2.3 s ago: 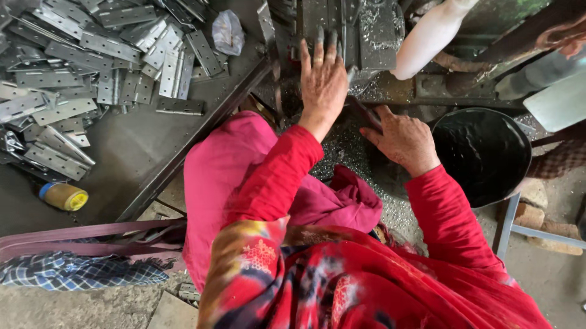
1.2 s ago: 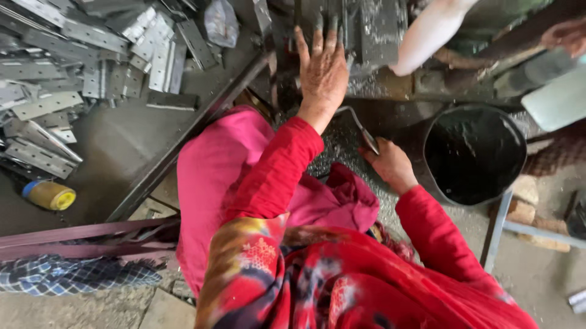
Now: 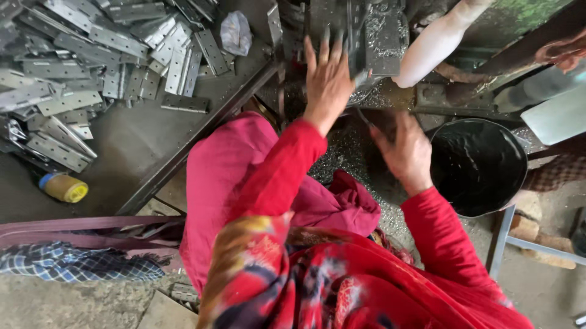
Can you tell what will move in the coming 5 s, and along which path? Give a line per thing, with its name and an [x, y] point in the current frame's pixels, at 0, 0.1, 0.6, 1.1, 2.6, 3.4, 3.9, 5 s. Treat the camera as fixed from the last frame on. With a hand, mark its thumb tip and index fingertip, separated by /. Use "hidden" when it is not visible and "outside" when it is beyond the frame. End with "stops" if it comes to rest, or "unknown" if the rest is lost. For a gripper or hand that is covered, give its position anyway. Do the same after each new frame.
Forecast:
bent metal lever handle: [366, 122] [371, 118] [375, 117] [365, 108] [368, 142] [366, 125] [369, 124] [364, 100]
steel hinge: [348, 41] [351, 53] [351, 41] [347, 39] [349, 37] [345, 36] [346, 21] hidden
steel hinge: [182, 70] [182, 70] [182, 70] [182, 70] [182, 70] [182, 70] [182, 70] [180, 53]
left hand: [366, 75]/[341, 49] [339, 91]/[344, 67] [367, 51]/[359, 44] [362, 61]/[341, 33] [345, 73]/[340, 53] [365, 56]/[339, 37] [368, 52]/[340, 32] [196, 61]/[189, 59]
right hand: [373, 129]/[392, 114] [379, 117]/[396, 104] [377, 107]/[389, 100] [374, 106]/[391, 95] [359, 157]/[375, 155] [364, 141]/[381, 137] [366, 138]/[384, 137] [385, 90]/[397, 87]

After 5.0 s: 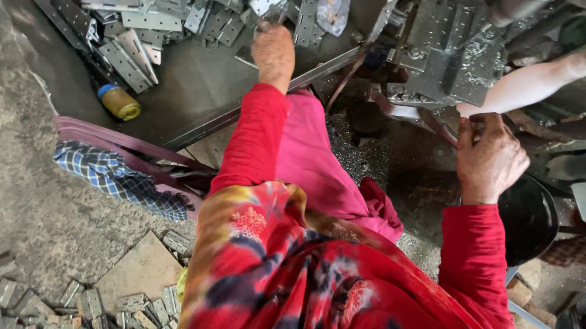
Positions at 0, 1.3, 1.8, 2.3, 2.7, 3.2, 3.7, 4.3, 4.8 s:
bent metal lever handle: [438, 126] [452, 138] [442, 137] [426, 155] [420, 159] [419, 161] [424, 161] [442, 143] [445, 143]
steel hinge: [267, 22] [450, 67] [450, 62] [447, 61] [445, 55] [441, 55] [449, 47] [445, 84] [439, 87]
left hand: [277, 34]/[270, 30] [451, 95]/[447, 56] [447, 82]/[441, 54] [441, 87]/[434, 69] [431, 87]/[427, 68] [429, 75]/[428, 56] [445, 53]/[445, 38] [436, 93]/[444, 80] [429, 109]/[430, 79]
right hand: [466, 123]/[479, 124] [448, 142]/[470, 144] [442, 148]/[462, 147] [419, 169]/[438, 169] [407, 174]/[426, 173] [406, 176]/[422, 179] [411, 173]/[425, 176] [441, 147]/[457, 144] [440, 147]/[455, 147]

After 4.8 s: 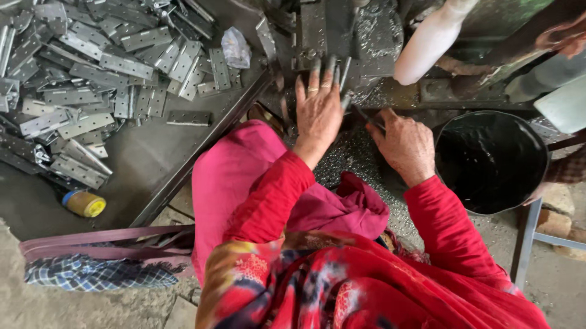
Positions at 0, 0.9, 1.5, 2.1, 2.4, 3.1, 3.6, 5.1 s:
bent metal lever handle: [371, 120] [367, 144] [367, 133] [368, 127] [366, 138] [368, 129] [363, 139] hidden
steel hinge: [341, 73] [340, 52] [339, 47] [337, 38] [336, 37] [337, 36] [322, 43] hidden
steel hinge: [220, 69] [220, 69] [220, 69] [220, 69] [220, 69] [220, 69] [220, 69] [375, 81]
left hand: [346, 94]/[335, 67] [353, 73]/[336, 53] [346, 71]/[334, 54] [357, 63]/[332, 45] [356, 62]/[331, 33] [361, 56]/[331, 36] [344, 64]/[329, 42] [383, 77]/[379, 65]
right hand: [367, 126]/[383, 119] [361, 156]/[381, 149] [361, 147]/[383, 140] [363, 143]/[383, 139] [359, 152]/[379, 145] [364, 145]/[384, 140] [359, 154]/[376, 147] [372, 109]/[393, 69]

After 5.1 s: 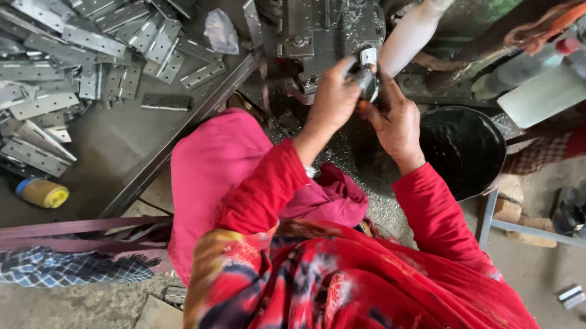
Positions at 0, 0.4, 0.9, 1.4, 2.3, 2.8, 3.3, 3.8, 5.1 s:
bent metal lever handle: hidden [365, 118] [354, 106] [352, 113] [355, 132] [350, 125] [352, 127] [358, 118] [354, 124]
steel hinge: [364, 75] [369, 83] [333, 57] [329, 42] [327, 39] [322, 37] [328, 39] [347, 31] [331, 47]
left hand: [372, 71]/[369, 59] [360, 79]/[362, 75] [324, 55]/[316, 23] [337, 62]/[322, 41] [341, 60]/[322, 36] [347, 52]/[317, 31] [348, 62]/[320, 28] [350, 45]/[350, 25] [337, 63]/[321, 39]
right hand: [361, 102]/[383, 62] [383, 89]/[375, 67] [359, 104]/[378, 85] [351, 133]/[367, 114] [350, 143]/[366, 134] [348, 142]/[366, 130] [353, 136]/[368, 118] [360, 105]/[372, 94] [349, 137]/[369, 129]

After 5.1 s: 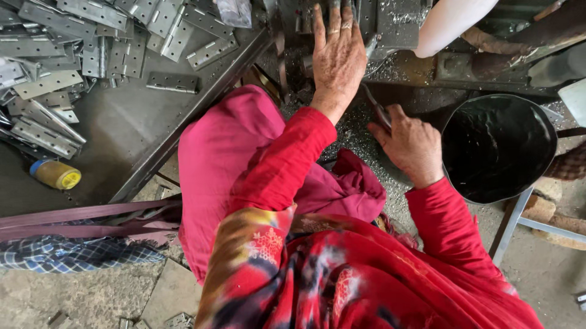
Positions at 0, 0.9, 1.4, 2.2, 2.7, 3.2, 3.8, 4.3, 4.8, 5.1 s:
bent metal lever handle: [379, 111] [376, 113] [372, 113] [373, 112] [373, 110] [376, 109] [373, 124] [366, 127] [365, 128] [370, 116]
steel hinge: [357, 18] [354, 27] [351, 26] [352, 21] [350, 14] [350, 2] [347, 6] [345, 1] outside outside
left hand: [364, 38]/[348, 9] [357, 57]/[348, 41] [358, 55]/[348, 41] [347, 44]/[342, 44] [349, 41]/[346, 38] [348, 21]/[347, 16] [349, 26]/[342, 8] [349, 24]/[343, 5] [352, 4]/outside [338, 14]/outside
right hand: [371, 125]/[393, 117] [369, 129]/[388, 120] [369, 129]/[388, 121] [369, 130]/[386, 119] [371, 130]/[391, 123] [373, 125]/[390, 121] [370, 131]/[386, 130] [362, 138]/[380, 137] [361, 139]/[378, 137] [367, 132]/[387, 125]

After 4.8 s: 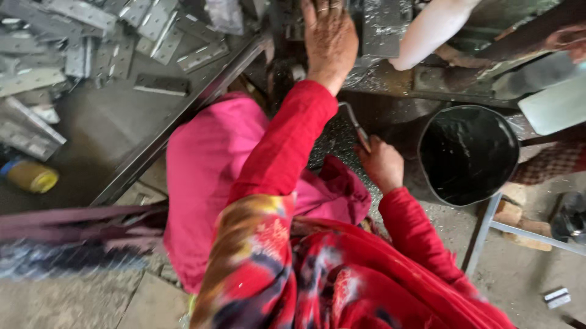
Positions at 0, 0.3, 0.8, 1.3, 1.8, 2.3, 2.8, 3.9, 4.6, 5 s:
bent metal lever handle: [360, 133] [364, 122] [365, 76] [366, 80] [377, 92] hidden hidden [380, 107] [376, 112] [369, 132]
steel hinge: [346, 9] [330, 7] hidden hidden hidden hidden hidden hidden hidden hidden
steel hinge with rusty leaf: [202, 56] [202, 56] [189, 45] [176, 34] [226, 34] [396, 57] [388, 81] [359, 27] [353, 27] [354, 19]
left hand: [351, 14]/[345, 4] [337, 23]/[336, 3] [207, 40]/[201, 30] [200, 46]/[187, 26] [232, 48]/[222, 30] [410, 61]/[405, 25] [377, 67]/[379, 52] [362, 56]/[348, 47] [361, 55]/[356, 20] [355, 48]/[349, 25]
right hand: [356, 145]/[372, 142] [362, 138]/[381, 131] [396, 68]/[408, 63] [373, 90]/[396, 86] [377, 101]/[397, 74] [388, 98]/[412, 55] [406, 83]/[408, 55] [371, 124]/[390, 107] [368, 127]/[388, 111] [365, 142]/[379, 135]

